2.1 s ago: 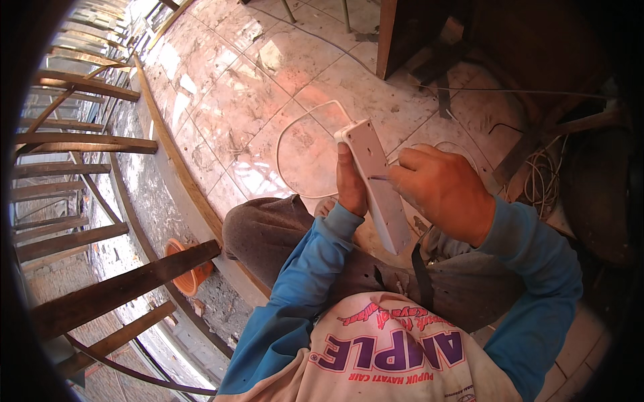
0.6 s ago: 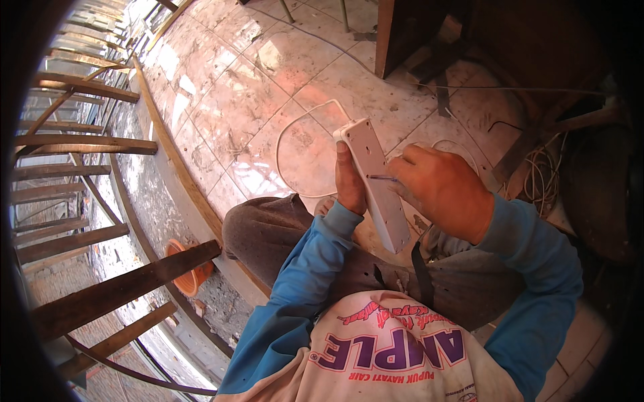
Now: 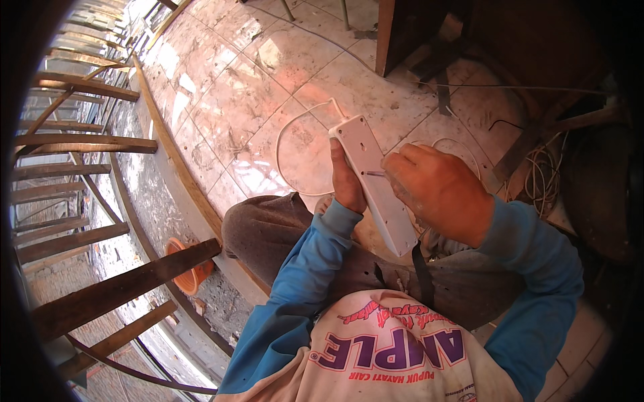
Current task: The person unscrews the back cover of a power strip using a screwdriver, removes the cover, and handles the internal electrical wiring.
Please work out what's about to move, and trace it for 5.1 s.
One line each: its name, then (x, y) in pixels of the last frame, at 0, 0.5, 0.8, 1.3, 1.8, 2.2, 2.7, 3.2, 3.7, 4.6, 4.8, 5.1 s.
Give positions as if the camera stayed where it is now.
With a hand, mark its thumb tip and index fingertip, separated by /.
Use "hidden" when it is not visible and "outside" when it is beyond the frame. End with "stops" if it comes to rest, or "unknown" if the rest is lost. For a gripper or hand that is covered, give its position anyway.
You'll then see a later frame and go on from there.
white power strip: (375, 183) (376, 189) (376, 190) (378, 192) (379, 194) (382, 194) (382, 195) (382, 195) (381, 194) (363, 179) (361, 178) (355, 173)
small purple-handled screwdriver: (391, 175) (385, 173) (387, 173) (386, 173) (386, 172) (386, 171) (386, 171) hidden hidden (406, 201) (401, 206) (399, 205)
left hand: (328, 140)/(365, 128) (327, 140)/(369, 130) (328, 137)/(369, 127) (334, 148)/(371, 134) (340, 140)/(383, 137) (339, 145)/(377, 135) (343, 147)/(380, 136) (341, 149)/(378, 136) (344, 141)/(379, 136) (305, 134)/(348, 120) (298, 135)/(339, 118) (291, 138)/(326, 121)
right hand: (399, 191)/(397, 172) (392, 188)/(398, 171) (393, 188)/(391, 175) (376, 199)/(377, 179) (382, 196)/(371, 184) (395, 180)/(395, 163) (391, 190)/(391, 172) (387, 199)/(384, 178) (391, 196)/(381, 175) (419, 205)/(418, 191) (411, 210)/(412, 198) (409, 215)/(414, 203)

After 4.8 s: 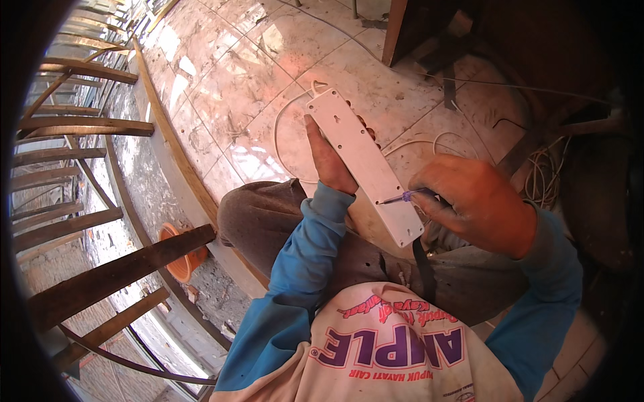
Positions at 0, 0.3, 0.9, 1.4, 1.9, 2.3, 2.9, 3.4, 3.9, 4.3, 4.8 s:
white power strip: (365, 166) (360, 161) (354, 153) (355, 158) (351, 153) (355, 160) (356, 162) (358, 162) (360, 162) (359, 162) (355, 159)
left hand: (302, 119)/(346, 104) (294, 121)/(332, 106) (303, 129)/(332, 108) (303, 124)/(332, 109) (301, 127)/(329, 109) (309, 119)/(343, 116) (312, 119)/(342, 115) (308, 118)/(341, 112) (310, 118)/(341, 108) (305, 119)/(339, 108) (297, 122)/(329, 106)
right hand: (422, 201)/(424, 189) (418, 207)/(424, 194) (413, 203)/(409, 194) (408, 204)/(412, 198) (411, 194)/(409, 187) (408, 211)/(406, 200) (416, 205)/(420, 200) (413, 201)/(419, 192) (411, 202)/(417, 193) (412, 194)/(410, 182) (417, 183)/(424, 181)

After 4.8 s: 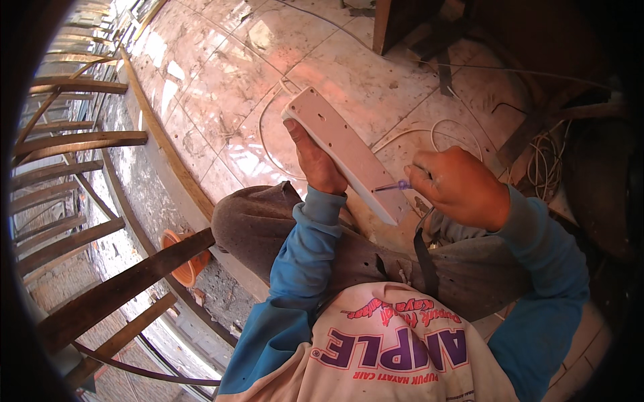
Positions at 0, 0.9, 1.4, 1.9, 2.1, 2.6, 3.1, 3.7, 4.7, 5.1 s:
small purple-handled screwdriver: (404, 185) (403, 188) (402, 190) (402, 190) (402, 190) (401, 194) (401, 193) (402, 192) (418, 177) (408, 173)
right hand: (414, 180)/(421, 177) (406, 196)/(405, 182) (414, 201)/(406, 180) (407, 204)/(400, 181) (405, 204)/(402, 183) (411, 211)/(398, 189) (407, 211)/(395, 191) (413, 208)/(404, 190) (424, 187)/(433, 177) (411, 177)/(422, 175)

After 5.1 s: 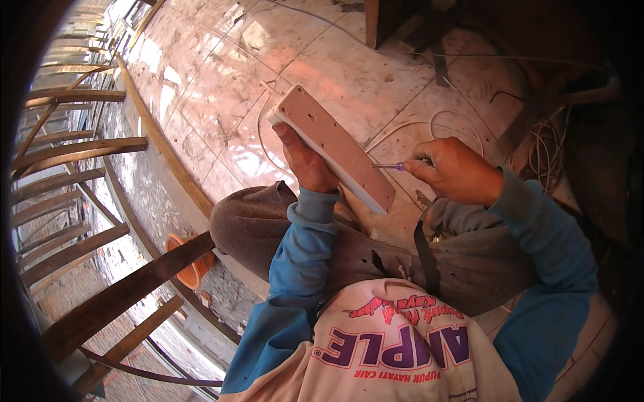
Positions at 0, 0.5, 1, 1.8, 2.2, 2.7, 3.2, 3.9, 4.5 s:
right hand: (407, 170)/(419, 168) (415, 170)/(419, 160) (415, 175)/(417, 165) (412, 174)/(410, 160) (413, 172)/(404, 155) (418, 174)/(406, 154) (416, 175)/(405, 155) (418, 171)/(407, 150) (415, 179)/(401, 155)

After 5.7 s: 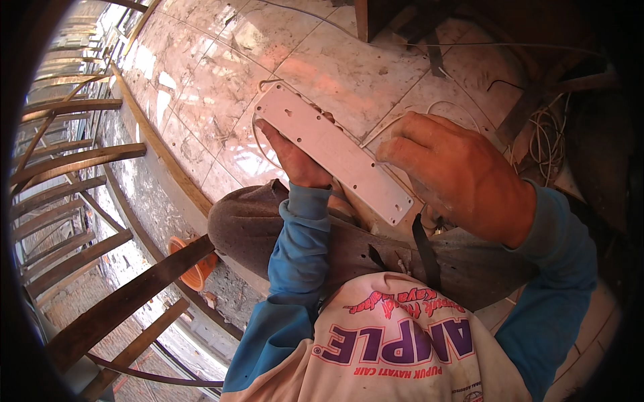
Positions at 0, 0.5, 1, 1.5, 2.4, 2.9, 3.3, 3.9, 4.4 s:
white power strip: (333, 153) (333, 153) (333, 153) (333, 152) (325, 148) (362, 163) (374, 157) (336, 133) (319, 129)
small purple-handled screwdriver: hidden (400, 159) (404, 158) (404, 160) (408, 187) (395, 172) (406, 149) (393, 202) (400, 201)
left hand: (254, 125)/(298, 97) (255, 124)/(299, 97) (256, 124)/(298, 98) (255, 125)/(297, 98) (250, 122)/(289, 101) (317, 112)/(358, 112) (339, 117)/(375, 121) (320, 114)/(349, 100) (317, 118)/(323, 102)
right hand: (411, 176)/(394, 153) (417, 171)/(397, 148) (422, 171)/(405, 147) (422, 170)/(409, 150) (425, 197)/(421, 178) (409, 178)/(408, 164) (421, 157)/(422, 142) (406, 209)/(412, 195) (411, 209)/(425, 199)

